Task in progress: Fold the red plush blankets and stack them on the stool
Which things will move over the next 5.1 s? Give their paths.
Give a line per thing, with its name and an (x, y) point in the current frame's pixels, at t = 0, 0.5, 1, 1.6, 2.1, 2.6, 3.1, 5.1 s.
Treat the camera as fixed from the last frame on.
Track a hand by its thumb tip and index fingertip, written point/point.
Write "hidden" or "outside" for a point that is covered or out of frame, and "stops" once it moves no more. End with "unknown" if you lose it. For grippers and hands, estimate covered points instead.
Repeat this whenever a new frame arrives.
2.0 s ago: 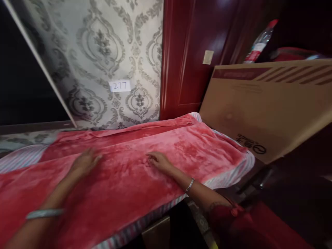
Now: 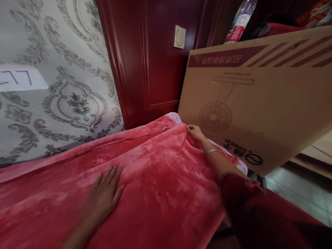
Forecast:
red plush blanket: (127, 194) (125, 192) (125, 193) (124, 198) (122, 200) (125, 195) (124, 199) (118, 203)
left hand: (122, 185)/(120, 170) (122, 186)/(120, 171) (122, 184)/(120, 171) (122, 179)/(120, 166) (123, 179)/(121, 166) (120, 178)/(117, 164) stops
right hand: (184, 130)/(184, 129) (178, 128)/(178, 128) (177, 133)/(178, 132) (210, 152)/(218, 154) (213, 148)/(218, 151) (209, 140)/(214, 143) (214, 146)/(210, 144) unknown

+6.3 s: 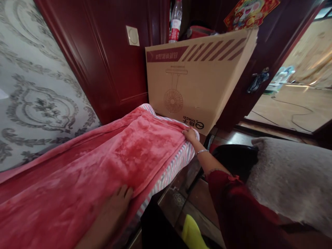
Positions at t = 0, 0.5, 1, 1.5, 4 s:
red plush blanket: (101, 183) (97, 189) (100, 182) (108, 174) (103, 179)
left hand: (116, 200)/(130, 191) (119, 213)/(132, 202) (87, 162)/(93, 163) (84, 155)/(84, 160) unknown
right hand: (183, 131)/(183, 133) (184, 132)/(185, 132) (167, 123)/(165, 121) (149, 119)/(150, 118) (171, 128)/(175, 128)

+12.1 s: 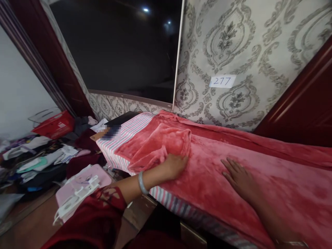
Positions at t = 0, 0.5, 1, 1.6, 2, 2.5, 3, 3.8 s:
red plush blanket: (239, 180) (241, 184) (237, 183) (238, 185) (239, 186) (240, 186) (243, 190) (239, 182)
left hand: (180, 167)/(186, 161) (165, 169)/(170, 169) (166, 185)/(170, 172) (170, 189)/(180, 178) (178, 187)/(186, 180) (180, 188)/(190, 180) (186, 196)/(194, 185) (165, 128)/(164, 130)
right hand: (224, 171)/(221, 162) (217, 161)/(215, 153) (186, 138)/(187, 139) (189, 139)/(189, 138) (193, 138)/(196, 134) (197, 138)/(200, 133) (195, 140)/(197, 134) (191, 157)/(192, 146)

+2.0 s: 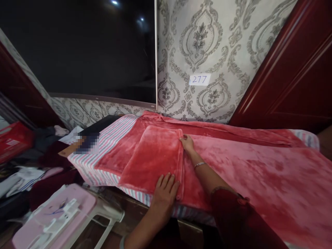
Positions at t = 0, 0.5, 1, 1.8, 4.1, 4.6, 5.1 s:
left hand: (172, 191)/(179, 182) (175, 191)/(183, 181) (181, 199)/(188, 185) (151, 131)/(150, 133) unknown
right hand: (180, 137)/(182, 133) (183, 136)/(186, 131) (182, 139)/(183, 132) (180, 157)/(180, 145) (186, 133)/(185, 134) (186, 134)/(186, 134) (188, 137)/(190, 133)

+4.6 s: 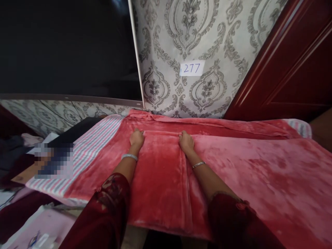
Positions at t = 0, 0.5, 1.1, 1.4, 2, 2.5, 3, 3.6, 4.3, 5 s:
red plush blanket: (223, 178) (230, 180) (236, 184) (237, 186) (238, 185) (234, 183) (229, 184) (221, 179) (217, 174) (220, 177)
left hand: (142, 131)/(140, 131) (137, 134)/(136, 138) (129, 170)/(126, 160) (128, 170)/(126, 162) (127, 170)/(124, 162) (131, 172)/(124, 161) (147, 143)/(145, 134) (154, 147)/(150, 138) (155, 138)/(152, 132) (147, 136)/(139, 131)
right hand: (181, 135)/(180, 134) (183, 138)/(184, 133) (181, 175)/(177, 159) (177, 192)/(179, 166) (176, 187)/(173, 167) (174, 206)/(174, 179) (161, 152)/(162, 140) (163, 142)/(166, 133) (170, 142)/(176, 135) (171, 141)/(176, 134)

